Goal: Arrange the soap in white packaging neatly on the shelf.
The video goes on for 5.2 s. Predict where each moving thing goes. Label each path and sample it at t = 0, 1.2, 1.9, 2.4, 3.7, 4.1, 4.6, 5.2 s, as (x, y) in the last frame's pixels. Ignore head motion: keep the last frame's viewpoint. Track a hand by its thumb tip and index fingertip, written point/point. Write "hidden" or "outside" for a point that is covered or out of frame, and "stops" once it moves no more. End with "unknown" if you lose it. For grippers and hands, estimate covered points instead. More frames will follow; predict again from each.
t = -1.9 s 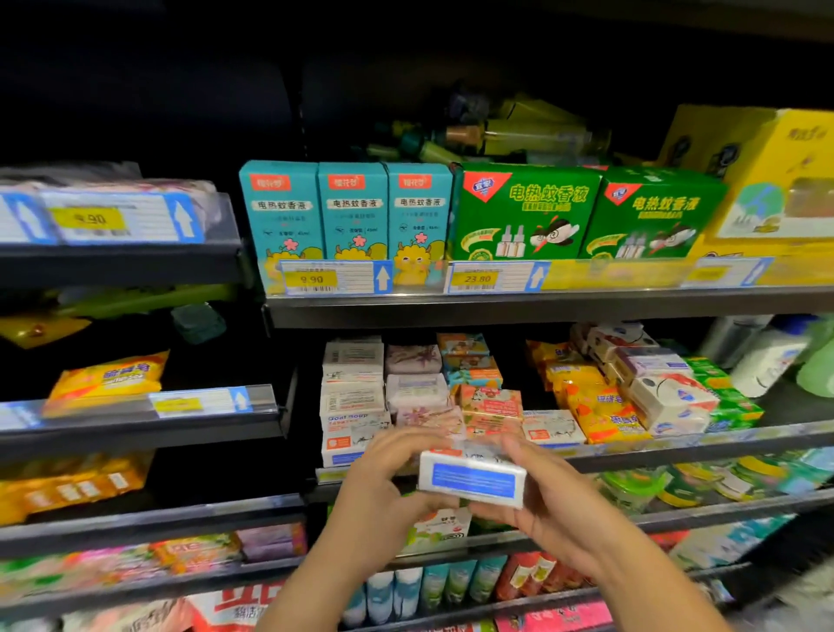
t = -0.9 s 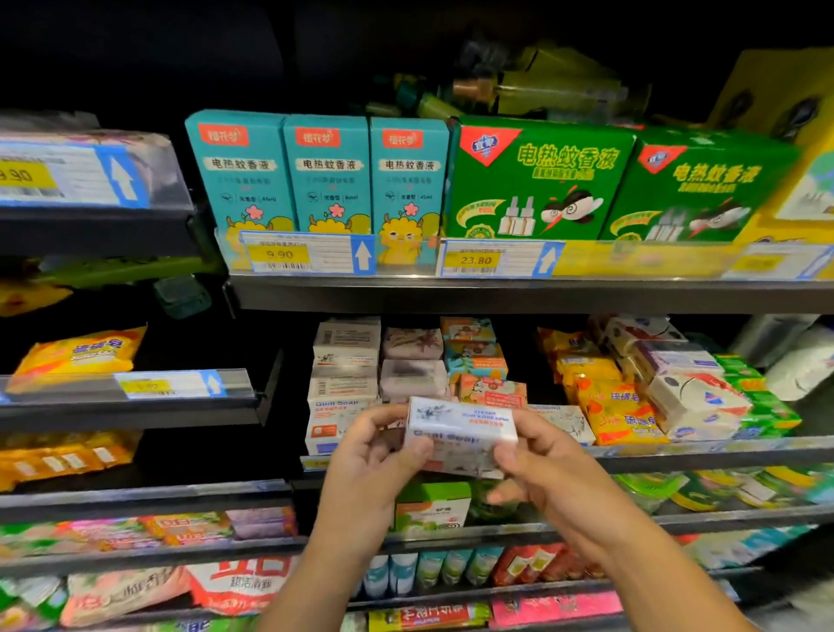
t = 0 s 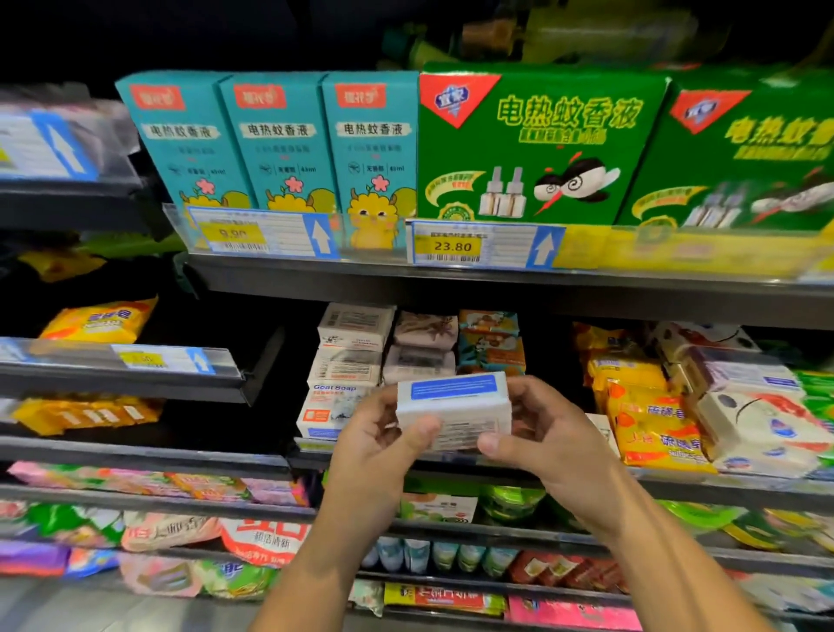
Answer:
white Goat Soap box: (453, 410) (436, 414) (413, 407) (387, 347) (344, 359) stops
white Goat Soap box: (603, 433) (603, 433) (603, 433) (603, 433) (603, 433) (561, 424) (609, 402) (680, 386)
left hand: (441, 422)/(430, 389) (425, 461)/(393, 391) (377, 381)/(385, 359) (348, 435)/(338, 383) (543, 410)/(562, 381) (527, 416)/(526, 392) (529, 422)/(552, 377) (599, 361)/(593, 370)
right hand: (475, 442)/(482, 388) (450, 433)/(467, 355) (447, 360)/(414, 399) (379, 362)/(391, 321) (595, 428)/(559, 386) (583, 442)/(569, 396) (591, 418)/(608, 384) (639, 443)/(641, 388)

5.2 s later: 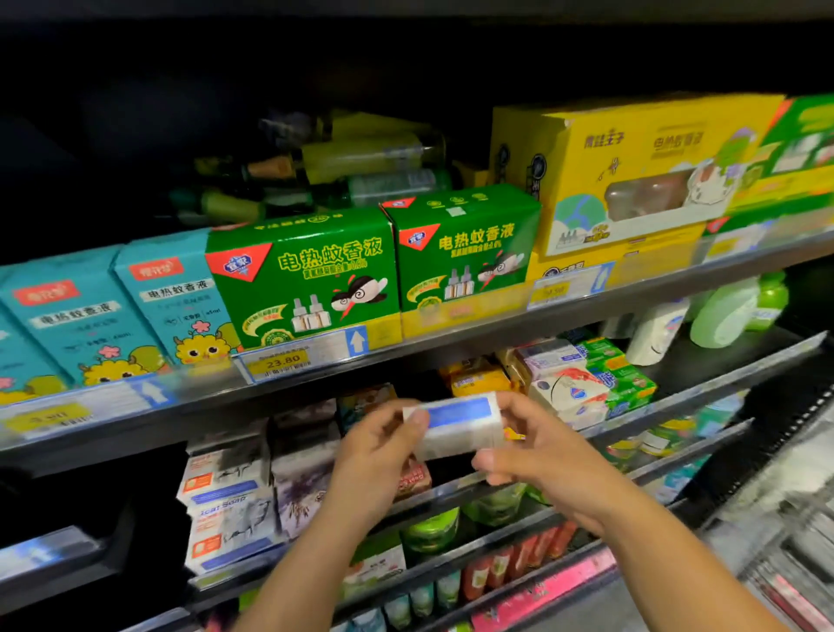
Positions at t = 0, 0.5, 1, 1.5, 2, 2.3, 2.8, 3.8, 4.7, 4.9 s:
white Goat Soap box: (455, 426) (549, 412) (586, 400) (569, 406) (580, 415) (581, 413) (590, 444) (567, 401) (450, 439) (445, 446)
left hand: (431, 404)/(433, 409) (467, 460)/(460, 403) (516, 440)/(481, 394) (511, 424)/(501, 423) (548, 405)/(492, 384) (527, 412)/(486, 406) (568, 486)/(523, 434) (542, 457)/(526, 400) (370, 450)/(337, 428) (360, 467)/(329, 426)
right hand: (474, 456)/(467, 411) (518, 439)/(498, 399) (529, 404)/(528, 386) (542, 434)/(529, 417) (535, 478)/(503, 415) (557, 433)/(539, 397) (553, 455)/(535, 382) (567, 402)/(554, 384) (456, 448)/(433, 413) (458, 452)/(435, 417)

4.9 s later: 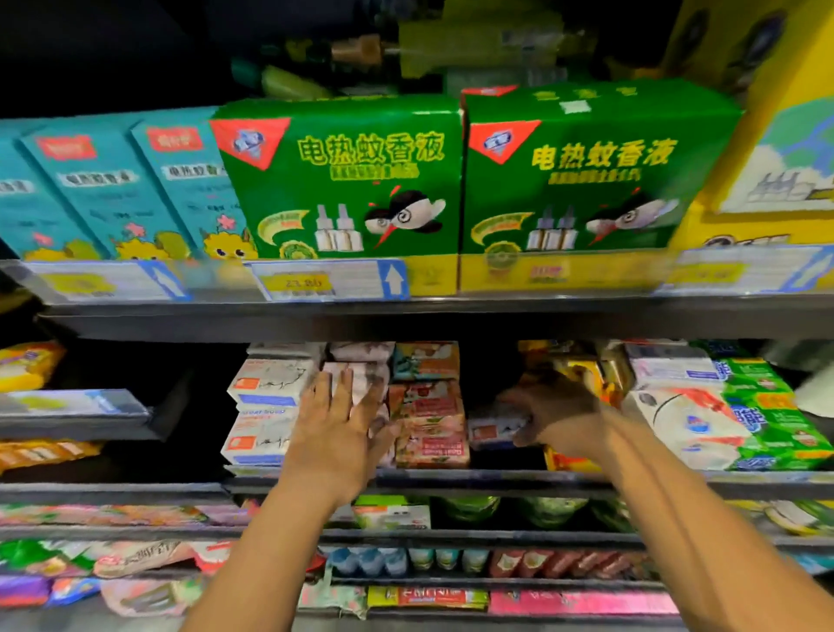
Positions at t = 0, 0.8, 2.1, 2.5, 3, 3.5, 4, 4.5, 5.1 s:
white Goat Soap box: (272, 382) (272, 382) (278, 384) (360, 359) (425, 367) (456, 369) (517, 348) (502, 368) hidden
white Goat Soap box: (498, 429) (504, 446) stops
white Goat Soap box: (285, 351) (285, 351) (291, 340) (476, 373) (489, 398) (498, 402) (486, 397) stops
left hand: (387, 424)/(375, 368) (390, 432)/(382, 404) (267, 403)/(261, 378) (344, 388)/(344, 349) (416, 392)/(424, 354) (450, 380)/(453, 355) (505, 367)/(506, 339) (499, 380)/(500, 375) (332, 382)/(324, 354)
right hand: (512, 440)/(497, 394) (466, 373)/(467, 373) (302, 368)/(308, 350) (488, 392)/(505, 367) (518, 404)/(502, 379) (516, 406)/(521, 383) (525, 411)/(546, 375) (514, 417)/(532, 372) (437, 386)/(455, 365)

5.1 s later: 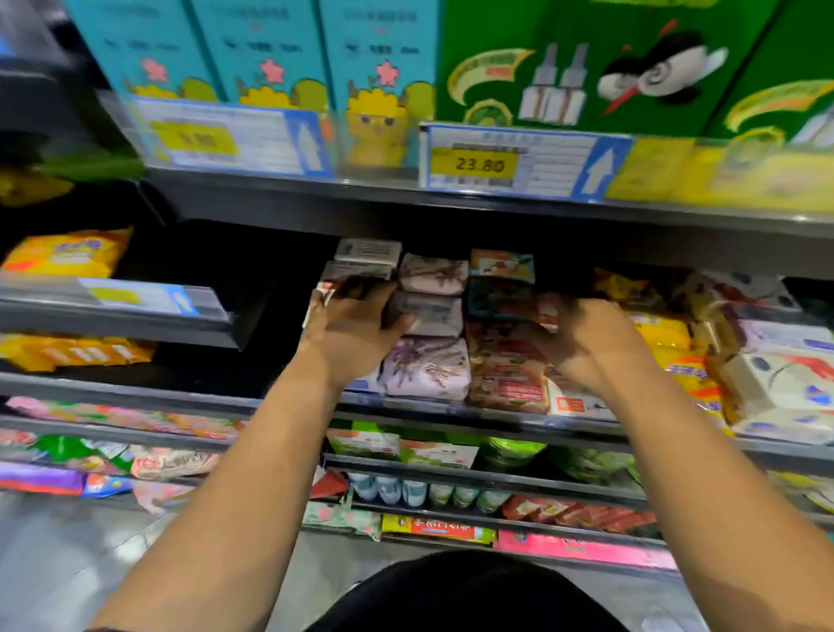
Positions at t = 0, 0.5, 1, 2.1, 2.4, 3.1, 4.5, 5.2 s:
white Goat Soap box: (367, 251) (367, 251) (357, 252) (424, 273) (427, 269) (501, 273) (569, 319) (569, 319)
white Goat Soap box: (356, 272) (356, 272) (356, 272) (349, 276) (358, 274) (372, 269) (505, 294) (584, 277)
left hand: (409, 311)/(396, 282) (372, 315)/(338, 275) (371, 315)/(346, 284) (364, 276)/(327, 261) (377, 271)/(333, 280) (358, 284)/(355, 251) (508, 291)/(465, 272) (506, 312)/(478, 289)
right hand: (523, 328)/(539, 308) (379, 280)/(398, 239) (364, 293)/(366, 257) (423, 292)/(438, 253) (426, 287)/(441, 251) (513, 296)/(525, 269) (531, 297)/(527, 267) (592, 287)/(596, 265)

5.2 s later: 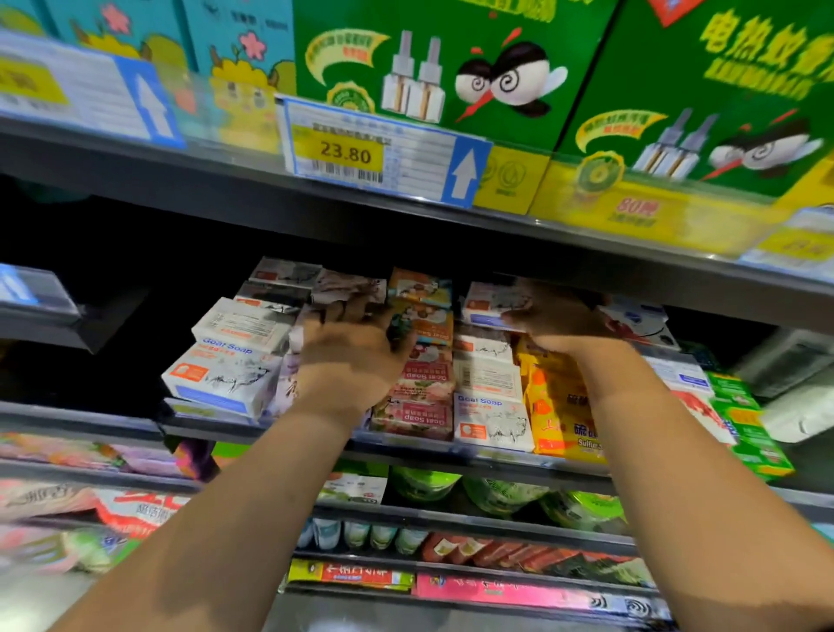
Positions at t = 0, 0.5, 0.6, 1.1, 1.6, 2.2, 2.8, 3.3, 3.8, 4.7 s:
white Goat Soap box: (496, 305) (473, 300) (469, 300) (481, 306) stops
white Goat Soap box: (244, 324) (244, 324) (244, 324) (244, 324) (244, 324) (213, 317) (377, 313) (488, 361) (480, 353) hidden
white Goat Soap box: (222, 374) (222, 374) (222, 374) (222, 374) (222, 374) (213, 373) (241, 343) (430, 326) (430, 335) (511, 372)
left hand: (414, 331)/(392, 307) (417, 333)/(391, 307) (397, 320)/(384, 319) (219, 373)/(228, 351) (226, 412)/(204, 378) (223, 411)/(222, 350) (237, 371)/(220, 344) (425, 344)/(421, 306) (423, 356)/(417, 325) (501, 388)/(501, 356)
right hand: (502, 315)/(509, 295) (487, 310)/(487, 287) (479, 309)/(481, 299) (326, 327)/(323, 296) (249, 338)/(271, 290) (238, 326)/(244, 298) (399, 325)/(398, 306) (484, 383)/(513, 347) (480, 372)/(483, 332) (536, 411)/(537, 346)

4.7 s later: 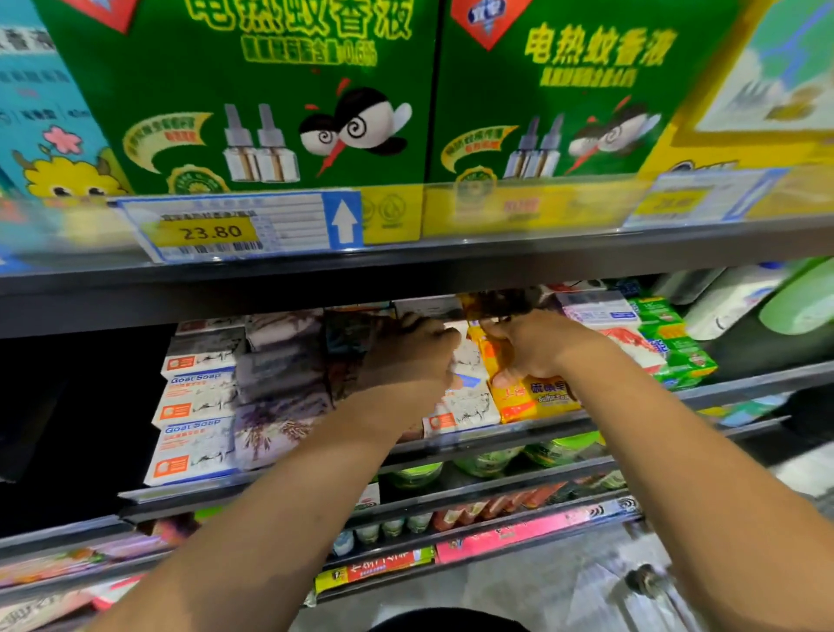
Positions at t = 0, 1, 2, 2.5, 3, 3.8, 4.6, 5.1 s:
white Goat Soap box: (461, 357) (424, 357) stops
white Goat Soap box: (211, 324) (211, 324) (200, 326) (201, 325) (259, 306) (272, 307) (283, 313) (466, 380)
white Goat Soap box: (202, 352) (202, 352) (202, 352) (202, 352) (202, 352) (207, 347) (183, 343) (331, 324)
left hand: (456, 375)/(450, 343) (280, 368)/(270, 351) (196, 429)/(169, 386) (196, 429)/(167, 387) (201, 424)/(179, 385) (221, 353)/(190, 350) (187, 364)/(156, 335) (333, 316)/(303, 303)
right hand: (494, 385)/(482, 321) (430, 318)/(449, 321) (211, 354)/(199, 306) (210, 353)/(214, 315) (228, 312)/(265, 299) (250, 317)/(283, 309) (269, 323)/(290, 320) (462, 387)/(463, 353)

